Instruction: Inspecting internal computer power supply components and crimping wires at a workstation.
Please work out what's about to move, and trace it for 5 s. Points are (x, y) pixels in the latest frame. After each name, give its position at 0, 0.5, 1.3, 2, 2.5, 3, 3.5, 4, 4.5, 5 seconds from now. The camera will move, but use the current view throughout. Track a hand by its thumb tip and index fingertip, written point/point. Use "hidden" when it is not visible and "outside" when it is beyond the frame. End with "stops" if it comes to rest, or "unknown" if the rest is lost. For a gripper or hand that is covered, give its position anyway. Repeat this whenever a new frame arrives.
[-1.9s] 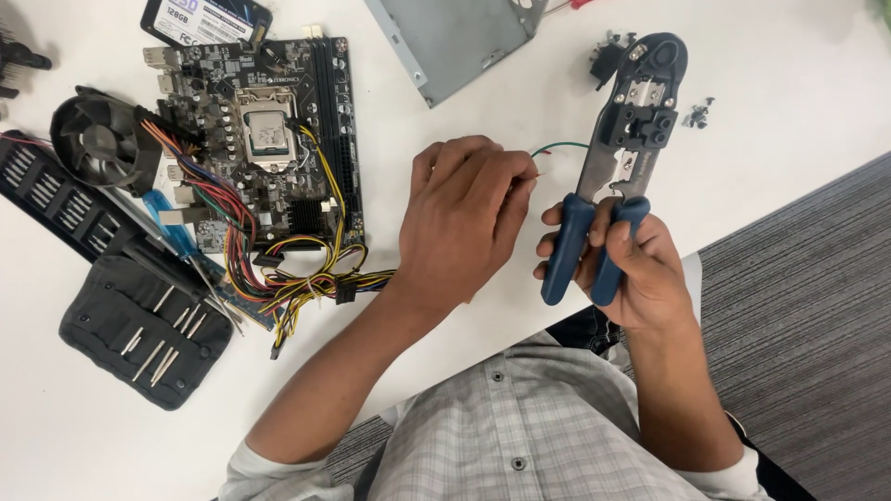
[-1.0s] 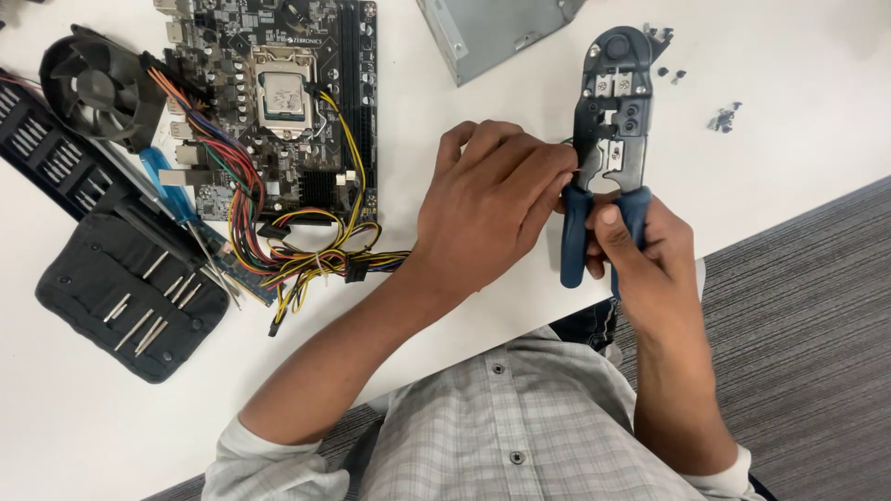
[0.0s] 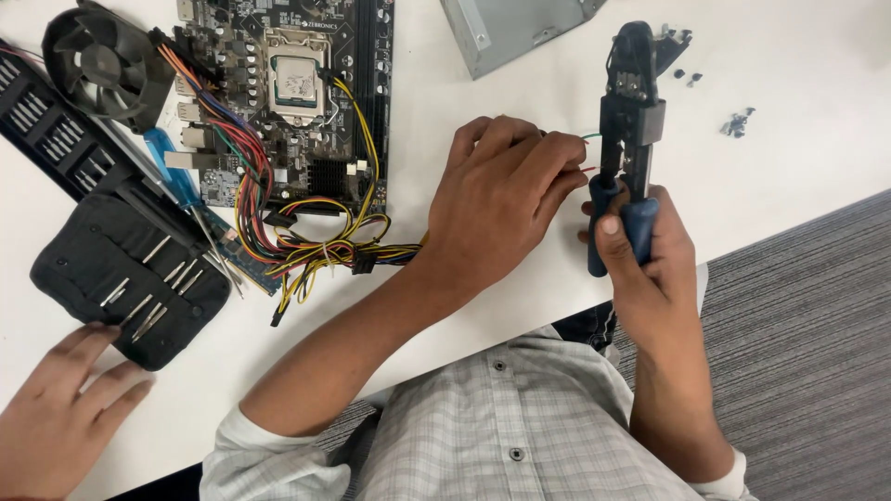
blue-handled crimping tool: (628, 146) (625, 148) (594, 150) (599, 152) (601, 152) (599, 151) (603, 154) stops
left hand: (586, 177)/(575, 158) (587, 183)/(570, 165) (577, 184)/(564, 161) (579, 180)/(560, 158) (572, 177)/(561, 151) (574, 176)/(559, 157) stops
right hand: (603, 218)/(603, 220) (607, 210)/(605, 207) (582, 212)/(596, 199) (592, 212)/(593, 214) (601, 212)/(594, 213) (602, 212)/(597, 222) (598, 218)/(605, 221) (598, 219)/(604, 223) (589, 220)/(608, 218) (592, 210)/(606, 210)

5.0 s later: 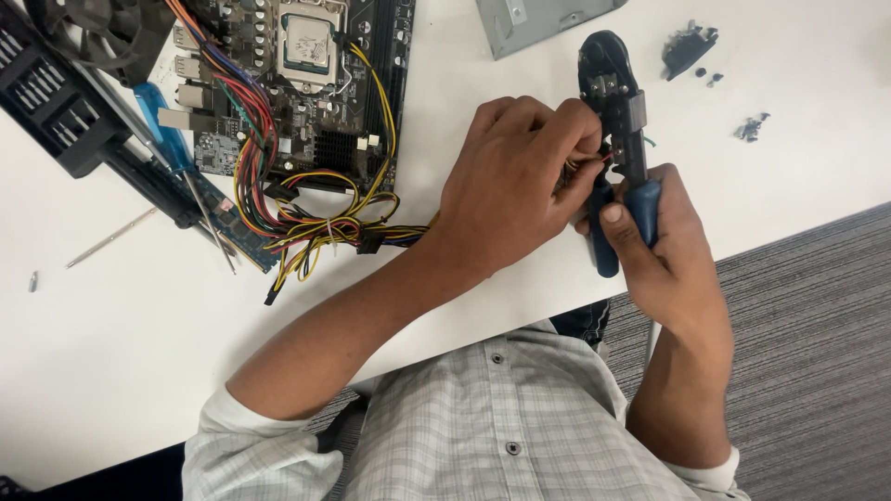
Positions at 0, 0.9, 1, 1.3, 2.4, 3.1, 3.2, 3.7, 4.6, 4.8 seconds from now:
power supply circuit board with wires: (512, 193) (512, 194) (512, 193) (512, 194) (514, 201) (521, 201) (521, 202) (530, 206) stops
left hand: (595, 168)/(586, 145) (596, 167)/(582, 148) (595, 168)/(583, 148) (596, 167)/(583, 148) (614, 211)/(590, 141) (617, 215)/(590, 139) (622, 218)/(590, 137) (636, 250)/(600, 121) (636, 231)/(597, 155) (639, 229)/(601, 163)
right hand: (607, 200)/(620, 200) (609, 212)/(618, 203) (611, 211)/(618, 205) (606, 212)/(617, 208) (593, 215)/(596, 219) (611, 212)/(632, 165) (612, 216)/(633, 162) (609, 214)/(623, 168) (613, 209)/(618, 172) (619, 211)/(617, 177)

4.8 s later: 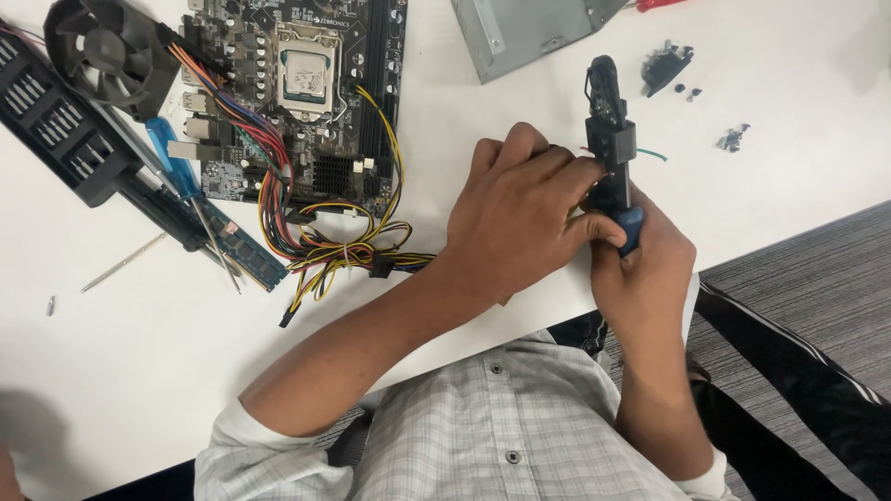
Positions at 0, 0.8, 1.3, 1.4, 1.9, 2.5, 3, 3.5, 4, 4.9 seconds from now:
blue-handled crimping tool: (613, 152) (605, 152) (605, 153) (604, 153) (633, 144) (642, 155) (641, 161) (677, 168) (721, 177) (705, 191)
left hand: (624, 243)/(587, 180) (627, 240)/(581, 183) (633, 232)/(578, 185) (632, 231)/(577, 184) (632, 228)/(577, 196) (624, 229)/(587, 162) (587, 193)/(581, 185) (592, 188)/(583, 182) (637, 178)/(606, 163) (640, 172)/(646, 153)
right hand: (608, 225)/(604, 192) (603, 224)/(606, 180) (605, 226)/(607, 180) (607, 228)/(609, 180) (615, 209)/(616, 187) (607, 215)/(610, 179) (609, 210)/(611, 186) (637, 212)/(627, 191) (670, 219)/(664, 209) (670, 229)/(671, 222)

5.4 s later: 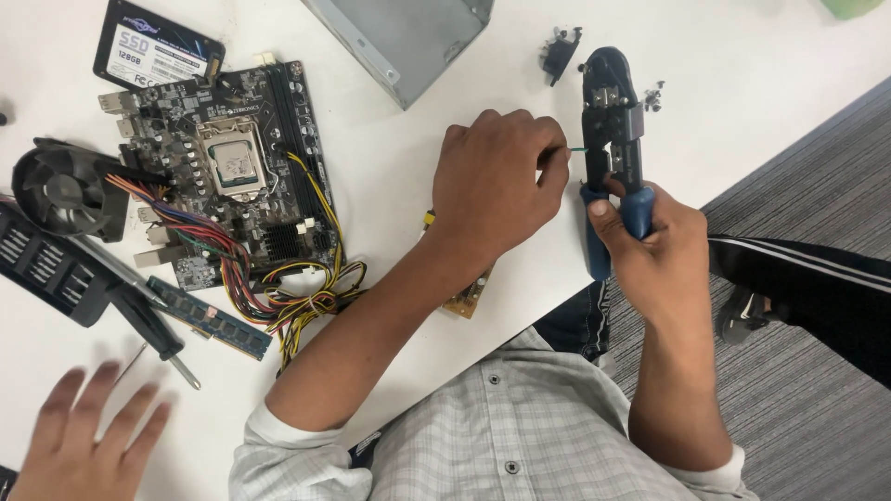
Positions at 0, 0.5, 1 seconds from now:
blue-handled crimping tool: (614, 156) (592, 152) (585, 153)
right hand: (591, 200)/(601, 190) (572, 195)/(583, 208) (567, 193)/(580, 213)

